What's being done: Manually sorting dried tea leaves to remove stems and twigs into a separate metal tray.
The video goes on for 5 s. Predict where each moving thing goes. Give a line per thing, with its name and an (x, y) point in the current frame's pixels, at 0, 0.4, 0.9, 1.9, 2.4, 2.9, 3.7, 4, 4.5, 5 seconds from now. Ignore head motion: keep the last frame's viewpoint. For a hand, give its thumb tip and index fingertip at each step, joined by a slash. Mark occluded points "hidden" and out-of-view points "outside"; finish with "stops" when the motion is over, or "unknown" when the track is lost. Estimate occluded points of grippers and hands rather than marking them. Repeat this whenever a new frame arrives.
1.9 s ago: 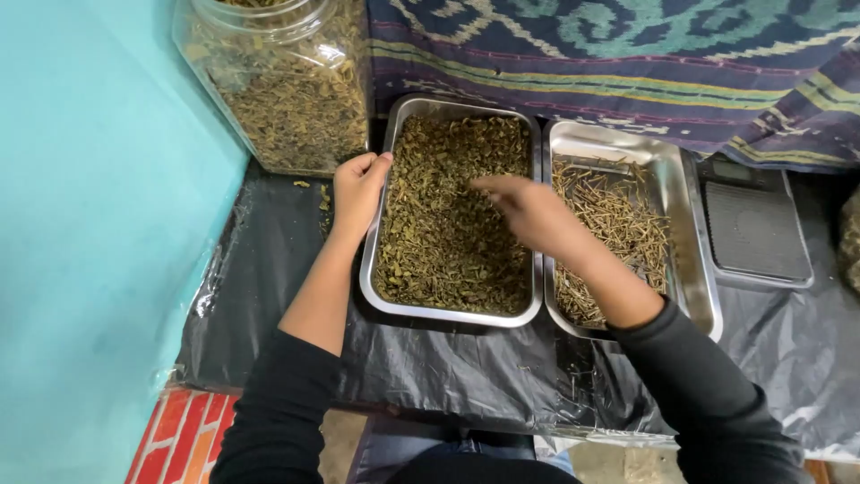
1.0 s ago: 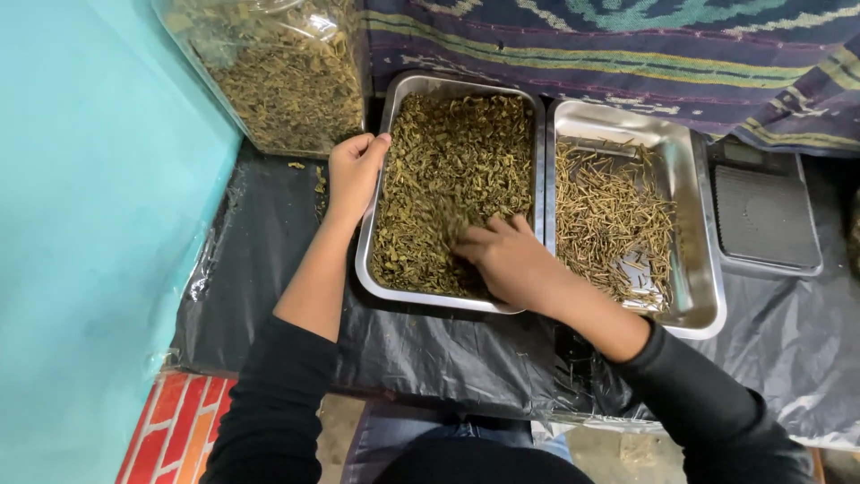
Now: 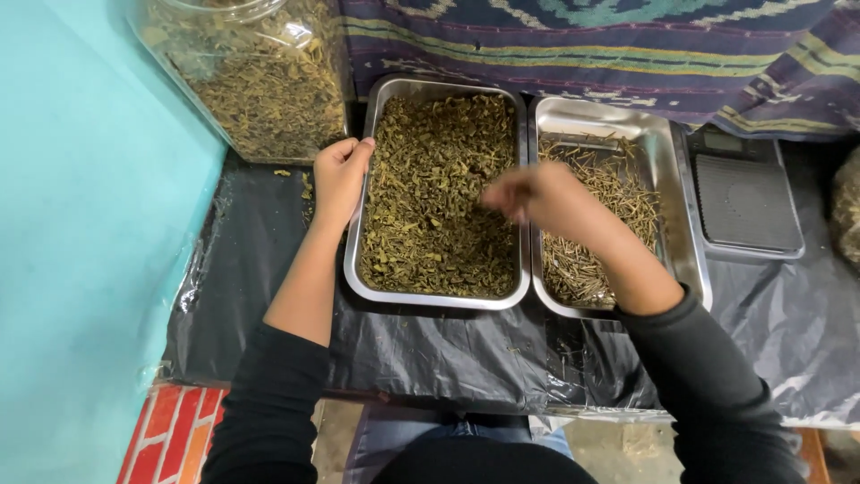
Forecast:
small tea stem: hidden hidden hidden hidden hidden hidden (462, 194) (497, 193) (482, 175) (469, 157)
right hand: (511, 202)/(490, 205) (476, 273)/(440, 247) (460, 243)/(444, 220) (444, 198)/(429, 187) (490, 203)/(478, 196) (452, 198)/(447, 195) (471, 185)/(466, 189) (499, 189)/(503, 187) (463, 148)/(464, 141) (468, 160)/(475, 155)

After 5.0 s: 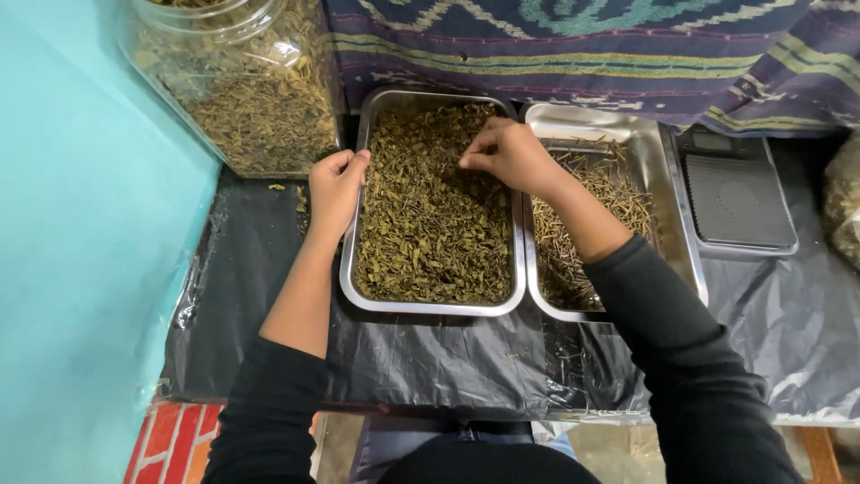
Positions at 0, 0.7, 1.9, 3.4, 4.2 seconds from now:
right hand: (461, 168)/(467, 163) (597, 187)/(571, 183) (448, 176)/(457, 182) (413, 210)/(422, 205) (461, 191)/(456, 199)

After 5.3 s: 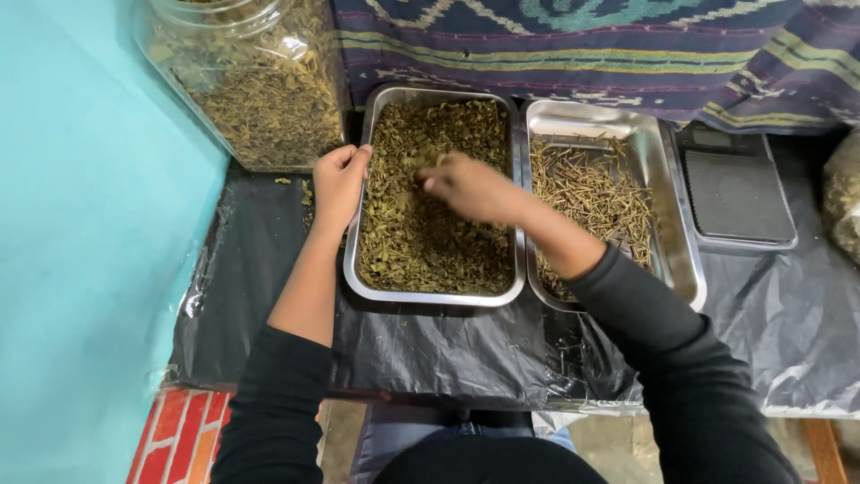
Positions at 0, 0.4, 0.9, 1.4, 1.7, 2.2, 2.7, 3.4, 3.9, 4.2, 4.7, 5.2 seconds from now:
right hand: (423, 184)/(418, 178) (500, 163)/(478, 161) (483, 176)/(476, 170) (451, 179)/(452, 170) (447, 175)/(448, 172) (457, 178)/(457, 174) (477, 198)/(470, 198) (418, 278)/(385, 256) (448, 199)/(429, 197) (446, 179)/(436, 179) (419, 206)/(428, 200) (423, 202)/(421, 198)

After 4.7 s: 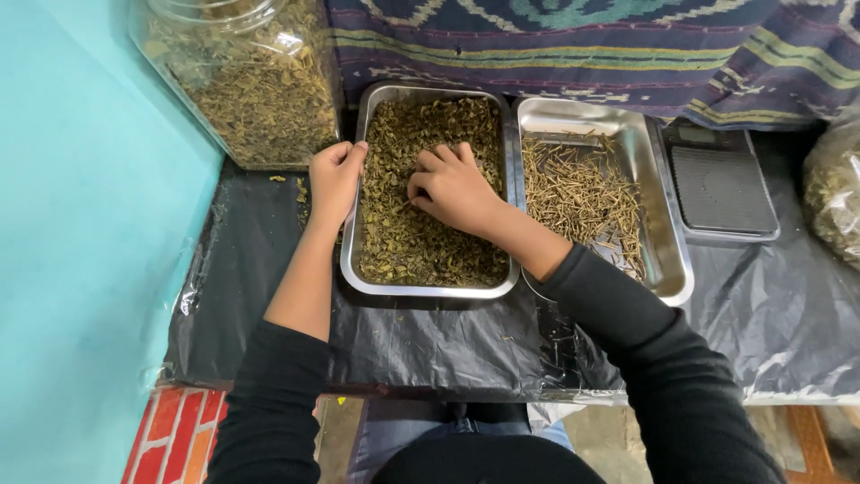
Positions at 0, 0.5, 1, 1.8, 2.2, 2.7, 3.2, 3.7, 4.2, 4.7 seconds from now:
small tea stem: hidden (411, 197) (433, 191) hidden hidden hidden hidden hidden hidden hidden
right hand: (414, 202)/(423, 196) (419, 196)/(417, 192) (441, 196)/(438, 188) (572, 192)/(555, 162) (420, 197)/(421, 201) (419, 207)/(422, 199) (428, 215)/(435, 216) (541, 212)/(542, 206) (458, 276)/(432, 263) (446, 173)/(427, 159)

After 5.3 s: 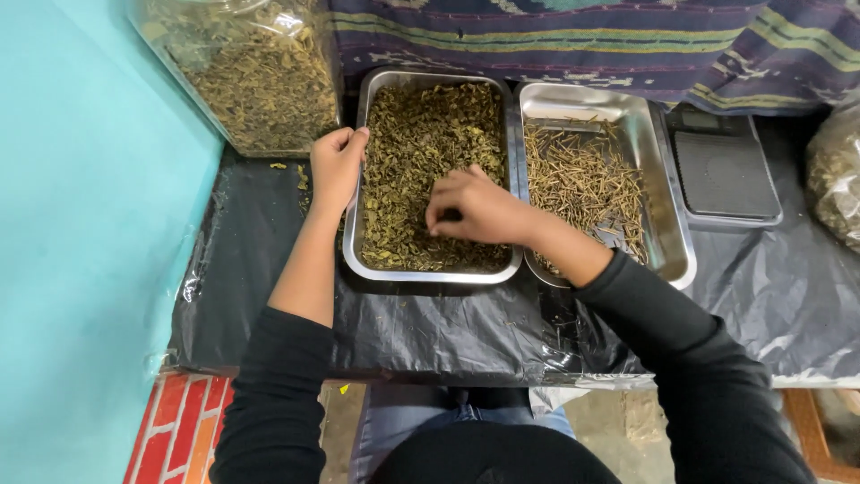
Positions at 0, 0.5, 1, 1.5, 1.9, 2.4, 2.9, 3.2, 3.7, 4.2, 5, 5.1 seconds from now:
thin tea twig: hidden hidden hidden hidden hidden (402, 184) (431, 190) (436, 205) (504, 181) hidden hidden hidden
left hand: (364, 132)/(361, 161) (364, 131)/(363, 160) (363, 133)/(363, 161) (363, 132)/(362, 161) (362, 131)/(362, 160) (361, 133)/(362, 163) (362, 132)/(361, 162) (362, 133)/(361, 162) (361, 132)/(360, 161) (411, 134)/(406, 145) (468, 172)/(477, 164) (465, 172)/(474, 162)
right hand: (432, 236)/(436, 232) (470, 209)/(461, 195) (469, 178)/(443, 158) (429, 198)/(421, 195) (436, 165)/(428, 164) (405, 185)/(412, 179) (444, 199)/(444, 187) (438, 215)/(441, 205) (513, 186)/(514, 178) (582, 202)/(569, 178) (567, 199)/(561, 185) (571, 197)/(566, 184)

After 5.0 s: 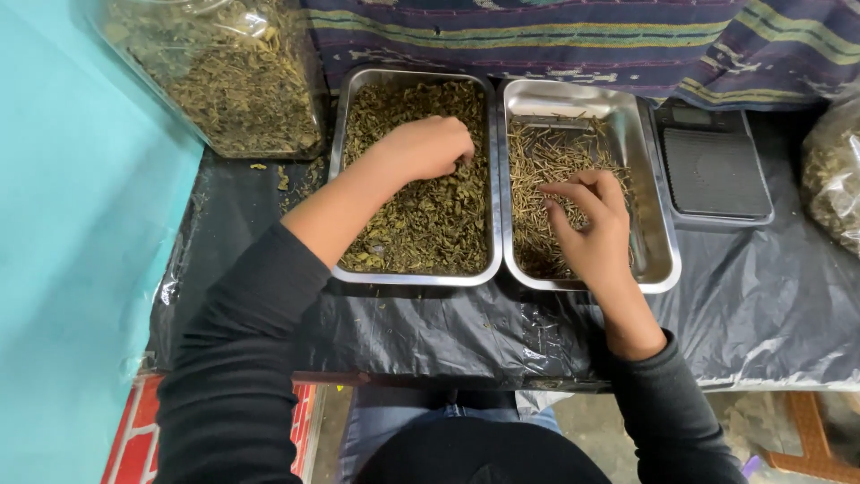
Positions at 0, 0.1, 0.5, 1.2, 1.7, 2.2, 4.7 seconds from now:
handful of dried tea leaves: (458, 160) (452, 152) (427, 131) (440, 147) (446, 150) (438, 137) hidden
left hand: (455, 172)/(464, 163) (449, 172)/(459, 162) (431, 145)/(444, 140) (450, 163)/(463, 159) (452, 167)/(466, 149) (448, 159)/(460, 139) unknown
right hand: (552, 200)/(545, 186) (555, 198)/(549, 185) (548, 201)/(546, 187) (463, 186)/(467, 182) (450, 178)/(450, 175) (528, 172)/(514, 149) (625, 201)/(658, 137)

